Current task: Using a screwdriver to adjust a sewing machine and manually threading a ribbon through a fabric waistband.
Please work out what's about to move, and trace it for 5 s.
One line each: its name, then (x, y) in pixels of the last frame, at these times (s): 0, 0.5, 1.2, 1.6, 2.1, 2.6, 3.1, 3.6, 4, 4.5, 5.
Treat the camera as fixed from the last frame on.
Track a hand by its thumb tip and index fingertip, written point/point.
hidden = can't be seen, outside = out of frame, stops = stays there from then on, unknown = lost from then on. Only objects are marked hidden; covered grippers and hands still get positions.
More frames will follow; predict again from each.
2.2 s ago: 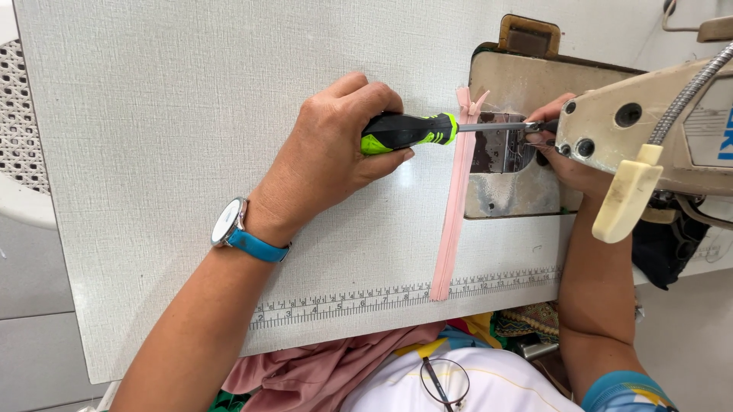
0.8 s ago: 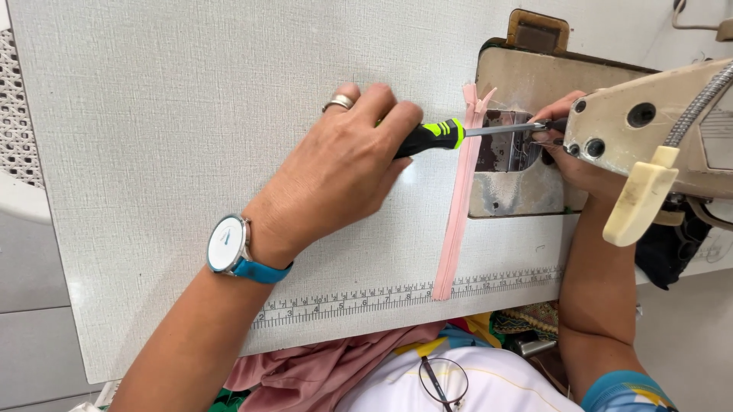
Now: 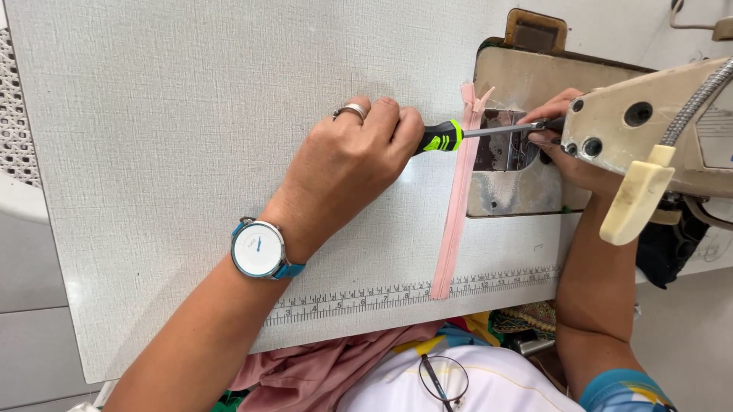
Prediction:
black and neon green screwdriver: (448, 136) (451, 140) (443, 140) (444, 133) (442, 134) (442, 133) (449, 141) (465, 149) (447, 139) (453, 106) (445, 111)
left hand: (392, 108)/(392, 131) (430, 160)/(399, 135) (416, 165)/(392, 138) (412, 159)/(398, 135) (410, 156)/(394, 135) (412, 155)/(396, 136) (433, 144)/(410, 140) (404, 166)/(427, 163) (391, 156)/(402, 136) (436, 100)/(381, 109) (430, 113)/(400, 106)
right hand: (529, 132)/(522, 123) (532, 131)/(529, 126) (531, 128)/(532, 122) (530, 130)/(528, 122) (529, 129)/(529, 122) (529, 128)/(528, 122) (526, 131)/(525, 127) (528, 130)/(535, 123) (512, 128)/(513, 113) (528, 128)/(533, 122) (531, 129)/(532, 126)

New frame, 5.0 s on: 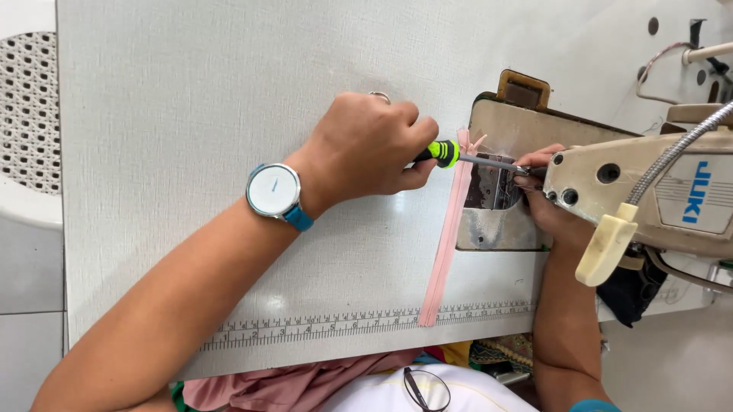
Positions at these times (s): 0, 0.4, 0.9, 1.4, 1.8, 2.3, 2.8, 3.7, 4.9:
black and neon green screwdriver: (444, 152) (454, 161) (448, 158) (447, 151) (445, 146) (445, 148) (441, 149) (445, 151) (729, 385)
left hand: (431, 152)/(404, 144) (415, 137)/(421, 145) (421, 168)/(410, 156) (421, 154)/(430, 147) (409, 158)/(418, 140) (422, 158)/(417, 137) (414, 161)/(418, 122) (417, 146)/(430, 133) (553, 352)/(576, 317)
right hand: (517, 172)/(518, 169) (518, 172)/(518, 171) (517, 172)/(520, 169) (512, 179)/(515, 170) (516, 175)/(516, 171) (519, 174)/(515, 174) (518, 177)/(514, 176) (509, 191)/(522, 177) (700, 378)/(731, 380)

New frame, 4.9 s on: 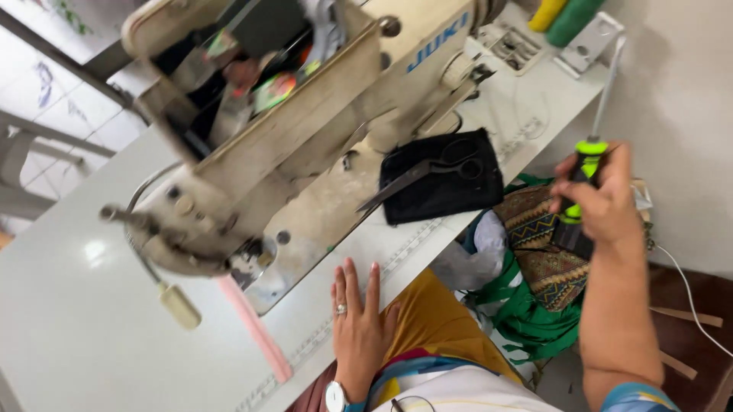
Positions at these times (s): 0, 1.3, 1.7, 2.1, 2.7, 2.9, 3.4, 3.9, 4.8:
light pink zipper: (252, 324) (252, 324) (252, 324) (252, 324) (252, 324) (252, 324) (267, 293) (246, 367) (307, 381)
left hand: (397, 303)/(376, 267) (375, 317)/(360, 299) (287, 350)/(263, 337) (293, 362)/(273, 350) outside outside/(326, 408) (212, 257)/(210, 264) (229, 367)/(226, 355) (278, 407)/(277, 402)
right hand: (561, 183)/(587, 156) (523, 145)/(515, 136) (357, 174)/(339, 172) (366, 137)/(373, 139) (318, 376)/(286, 370) (318, 383)/(280, 363) (307, 380)/(281, 367) (297, 336)/(281, 328) (291, 384)/(289, 370)

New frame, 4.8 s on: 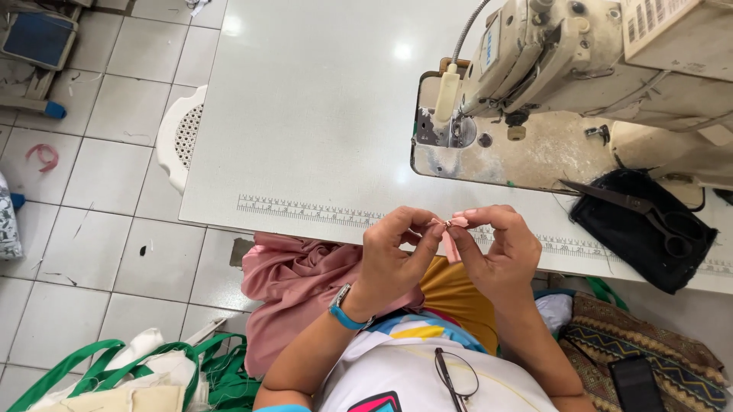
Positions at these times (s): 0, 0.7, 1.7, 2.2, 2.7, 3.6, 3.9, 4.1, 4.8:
light pink zipper: (451, 238) (441, 266) (463, 285) (475, 295) (386, 300) hidden hidden hidden (460, 212)
pink satin garment: (307, 292) (307, 292) (412, 294) (296, 208) (311, 256) (277, 295) (398, 219) (408, 244) (384, 234)
left hand: (442, 227)/(439, 225) (417, 254)/(418, 241) (322, 260)/(332, 254) (187, 229)/(190, 254) (284, 269)/(258, 267) outside (308, 48)/(307, 11) (313, 179)/(320, 160) (335, 172)/(333, 138)
right hand: (452, 226)/(467, 216) (452, 265)/(445, 266) (625, 293)/(611, 261) (467, 290)/(449, 274) (381, 305)/(381, 310) (479, 294)/(462, 297) unknown

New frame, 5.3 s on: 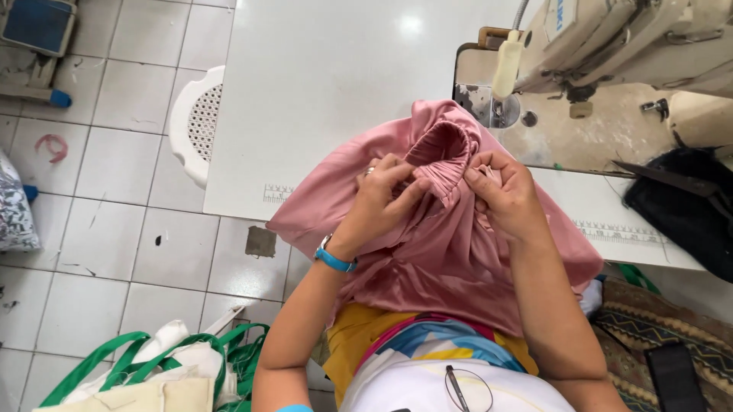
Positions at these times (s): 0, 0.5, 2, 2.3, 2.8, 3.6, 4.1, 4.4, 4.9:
light pink zipper: (487, 189) (491, 213) (504, 228) (502, 230) (493, 228) (515, 255) (499, 254) stops
pink satin garment: (435, 235) (442, 235) (455, 247) (454, 248) (452, 250) (452, 252) (455, 252) (454, 252) (457, 228)
left hand: (427, 180)/(426, 183) (449, 184)/(450, 187) (491, 205)/(491, 205) (485, 206)/(488, 207) (485, 207)/(485, 207) (492, 217)/(492, 217) (497, 226)/(496, 226) (494, 224)/(495, 226) (500, 233)/(497, 228)
right hand: (467, 176)/(470, 174) (451, 213)/(476, 191) (512, 205)/(532, 177) (509, 206)/(526, 182) (496, 212)/(507, 209) (518, 234)/(531, 236) (506, 236)/(523, 232) (506, 234)/(522, 229) (498, 234)/(520, 219)

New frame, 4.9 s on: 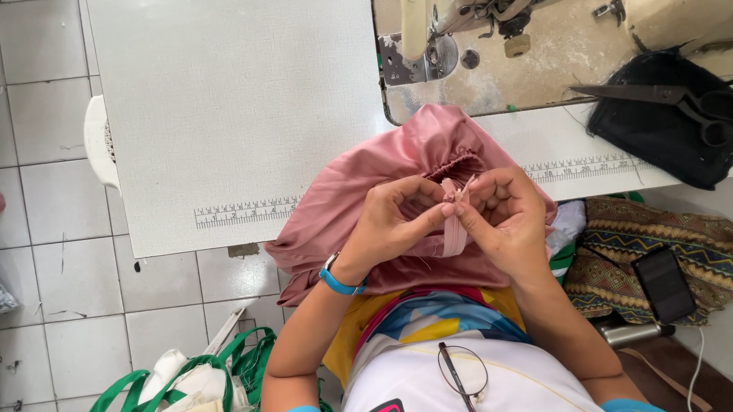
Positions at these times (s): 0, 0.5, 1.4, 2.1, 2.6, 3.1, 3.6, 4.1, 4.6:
light pink zipper: (455, 228) (456, 227) (439, 217) (442, 217) (440, 220) (449, 212) (450, 231) (459, 235) (459, 234)
pink satin garment: (407, 212) (408, 204) (396, 175) (399, 176) (403, 177) (403, 177) (418, 190) (418, 198) (404, 215)
left hand: (453, 207)/(449, 201) (452, 202)/(450, 203) (438, 199)/(436, 197) (445, 200)/(442, 189) (441, 202)/(443, 197) (447, 199)/(447, 196) (459, 209)/(458, 207) (459, 223)/(456, 220) (441, 253)/(433, 246)
right hand: (455, 203)/(474, 181) (448, 212)/(456, 189) (444, 193)/(434, 179) (449, 195)/(441, 190) (456, 194)/(457, 187) (448, 199)/(448, 180) (471, 205)/(465, 184) (464, 220)/(458, 211) (470, 210)/(468, 208)

